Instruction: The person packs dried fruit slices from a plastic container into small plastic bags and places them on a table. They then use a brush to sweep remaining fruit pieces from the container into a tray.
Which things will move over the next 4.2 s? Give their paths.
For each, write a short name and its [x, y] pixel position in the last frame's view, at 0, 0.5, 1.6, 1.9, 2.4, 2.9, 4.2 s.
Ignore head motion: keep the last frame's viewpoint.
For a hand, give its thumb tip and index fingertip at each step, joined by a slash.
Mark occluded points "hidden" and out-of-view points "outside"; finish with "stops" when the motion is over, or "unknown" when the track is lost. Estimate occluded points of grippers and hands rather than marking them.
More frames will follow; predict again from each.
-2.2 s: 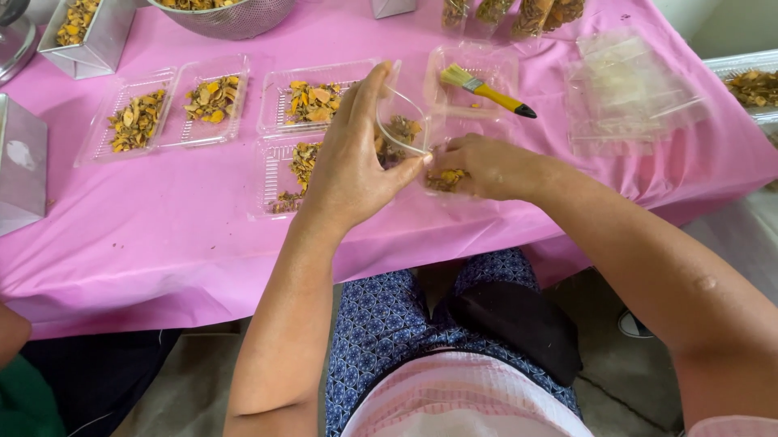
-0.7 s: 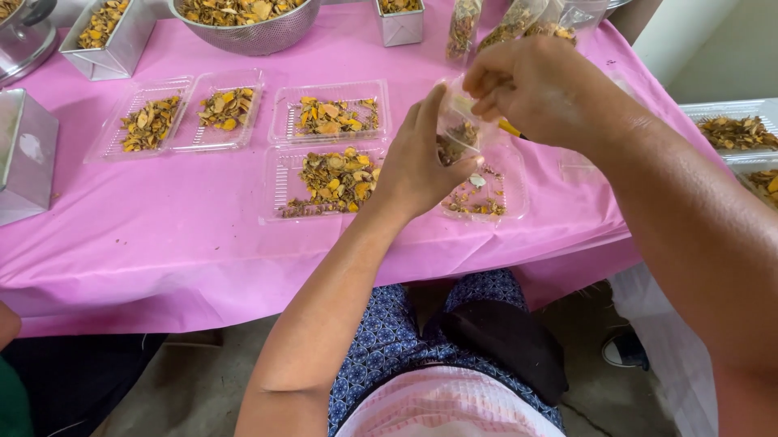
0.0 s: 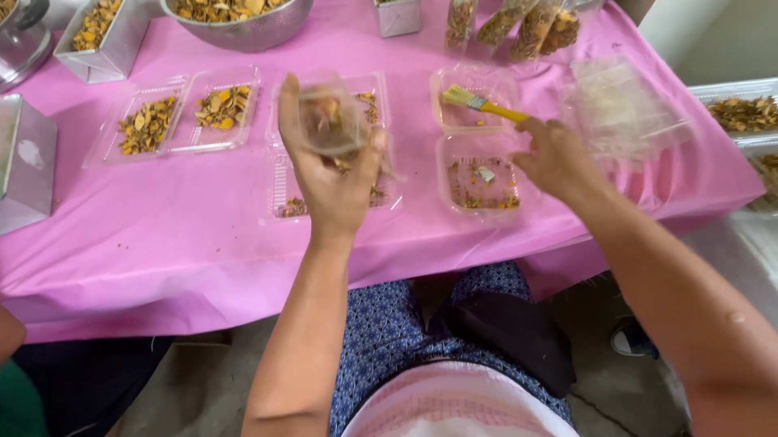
clear zip bag of dried fruit slices: [328, 119] [362, 174] [391, 177] [389, 180] [392, 179] [381, 177] [431, 147]
left hand: [382, 136]/[290, 83] [407, 190]/[321, 131] [420, 192]/[361, 121] [421, 197]/[365, 124] [421, 197]/[371, 123] [410, 196]/[358, 121] [449, 182]/[410, 108]
right hand: [513, 150]/[519, 129] [521, 152]/[518, 132] [454, 201]/[444, 183] [479, 185]/[464, 182] [476, 189]/[454, 174] [474, 203]/[453, 192] [487, 114]/[482, 102]

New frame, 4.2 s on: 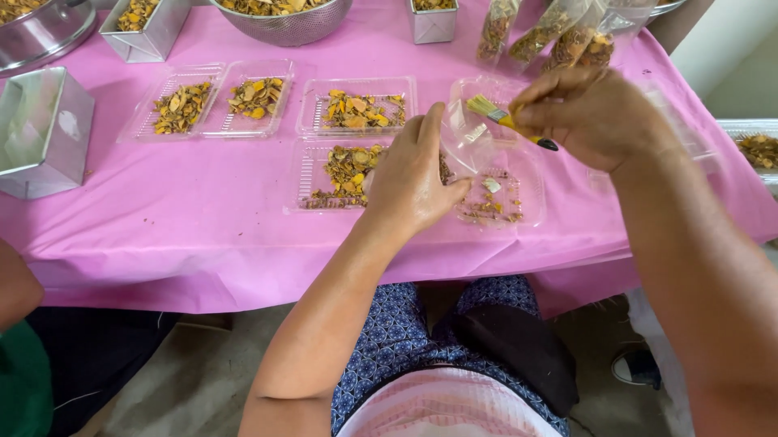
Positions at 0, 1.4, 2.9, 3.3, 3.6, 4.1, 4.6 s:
clear zip bag of dried fruit slices: [459, 148] [413, 143] [429, 144] [434, 149] [441, 151] [456, 154] [435, 148]
left hand: [473, 185]/[443, 108] [442, 146]/[400, 79] [461, 165]/[414, 82] [466, 172]/[424, 86] [462, 181]/[434, 104] [480, 179]/[447, 100] [468, 168]/[417, 84]
right hand: [518, 120]/[514, 108] [519, 208]/[503, 196] [512, 201]/[470, 195] [491, 202]/[486, 211] [492, 182]/[484, 176] [482, 118]/[465, 116] [528, 190]/[519, 203]

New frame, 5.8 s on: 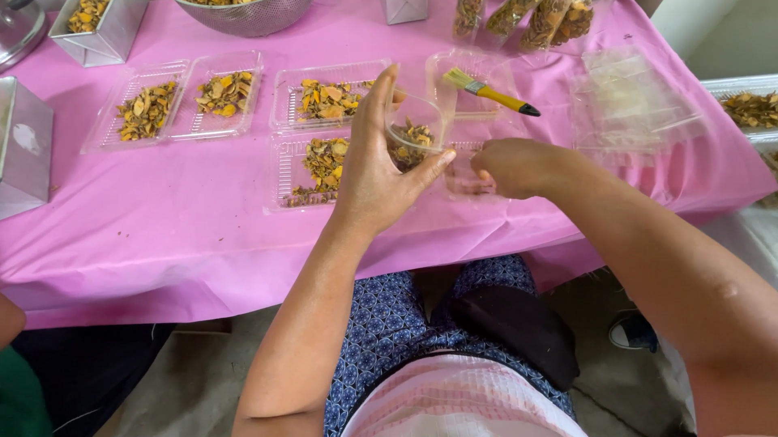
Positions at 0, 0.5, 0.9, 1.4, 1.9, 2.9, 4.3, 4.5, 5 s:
clear zip bag of dried fruit slices: [413, 136] [411, 140] [408, 139] [409, 141] [409, 142] [407, 141] [392, 144] stops
left hand: [450, 154]/[389, 70] [446, 156]/[387, 73] [444, 158]/[383, 75] [446, 158]/[385, 77] [444, 161]/[391, 77] [443, 158]/[384, 76] [430, 159]/[365, 77] [429, 161]/[364, 79] [432, 162]/[370, 82]
right hand: [514, 175]/[482, 179] [513, 169]/[504, 185] [481, 154]/[465, 165] [478, 195]/[472, 195] [474, 182]/[466, 187] [515, 177]/[505, 190] [519, 154]/[517, 170] [524, 156]/[520, 174] [532, 171]/[524, 191]

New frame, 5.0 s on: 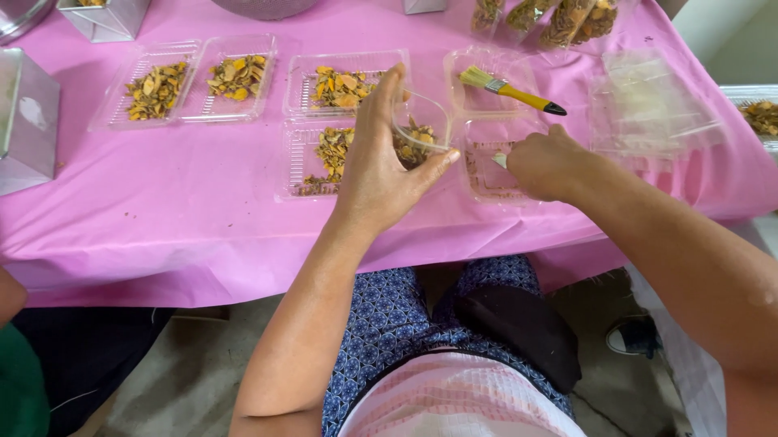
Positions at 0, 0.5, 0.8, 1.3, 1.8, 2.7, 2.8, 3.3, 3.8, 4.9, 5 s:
clear zip bag of dried fruit slices: [418, 136] [438, 131] [437, 138] [465, 81] [468, 93] [446, 156] [433, 155] [457, 170] [439, 164] [468, 156] [470, 158]
left hand: [453, 154]/[395, 67] [471, 158]/[419, 67] [474, 157]/[417, 74] [449, 144]/[413, 90] [408, 158]/[403, 147] [486, 210]/[410, 106] [473, 215]/[416, 110] [421, 232]/[461, 148] [428, 123]/[434, 83] [447, 109]/[444, 108] [454, 109]/[451, 110]
right hand: [548, 169]/[539, 189] [503, 72]/[495, 79] [462, 107]/[468, 70] [524, 26]/[530, 17] [530, 12]/[535, 32] [419, 102]/[467, 112] [444, 134]/[464, 122] [474, 144]/[505, 145] [493, 119]/[503, 127] [491, 117]/[486, 83] [482, 121]/[483, 98]

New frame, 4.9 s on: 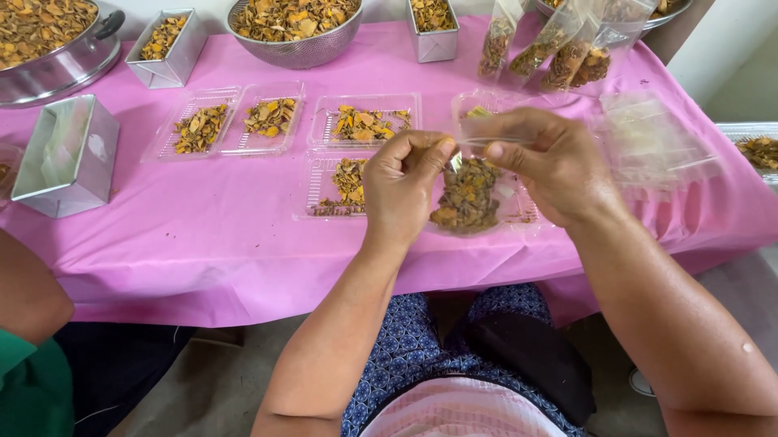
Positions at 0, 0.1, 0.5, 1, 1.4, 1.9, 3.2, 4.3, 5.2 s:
clear zip bag of dried fruit slices: [469, 182] [471, 184] [489, 200] [478, 201] [482, 188] [472, 195] [468, 195] [464, 172] [414, 181]
left hand: [450, 142]/[448, 142] [456, 142]/[453, 143] [475, 161]/[474, 151] [458, 162]/[463, 159] [451, 157]/[448, 157] [433, 150]/[442, 152] [449, 154]/[445, 157] [490, 221]/[432, 132] [410, 165]/[421, 153]
right hand: [489, 149]/[485, 121] [481, 153]/[482, 133] [482, 154]/[488, 143] [495, 159]/[496, 147] [505, 150]/[509, 137] [510, 142]/[506, 138] [494, 162]/[498, 152] [476, 129]/[473, 127] [468, 237]/[466, 233]

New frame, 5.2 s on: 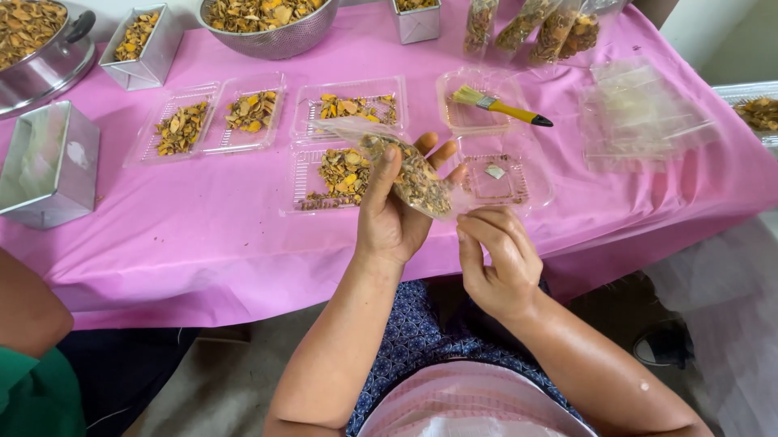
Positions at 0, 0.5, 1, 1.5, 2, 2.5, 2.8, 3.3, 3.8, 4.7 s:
clear zip bag of dried fruit slices: [399, 170] [387, 182] [391, 187] [381, 185] [391, 190] [405, 189] [399, 191] [400, 191] [411, 254] [425, 259]
left hand: [394, 154]/[405, 140] [363, 166]/[383, 142] [362, 174]/[389, 150] [367, 180]/[387, 148] [427, 189]/[392, 154] [447, 186]/[389, 150] [452, 187]/[383, 151] [460, 230]/[423, 145] [480, 280]/[441, 178] [452, 299]/[456, 201]
right hand: [457, 225]/[455, 221] [436, 244]/[446, 214] [440, 249]/[454, 221] [446, 251]/[438, 237] [454, 229]/[457, 228] [455, 237]/[465, 225] [464, 231]/[457, 223] [468, 235]/[464, 208] [485, 224]/[484, 233] [473, 231]/[467, 231]

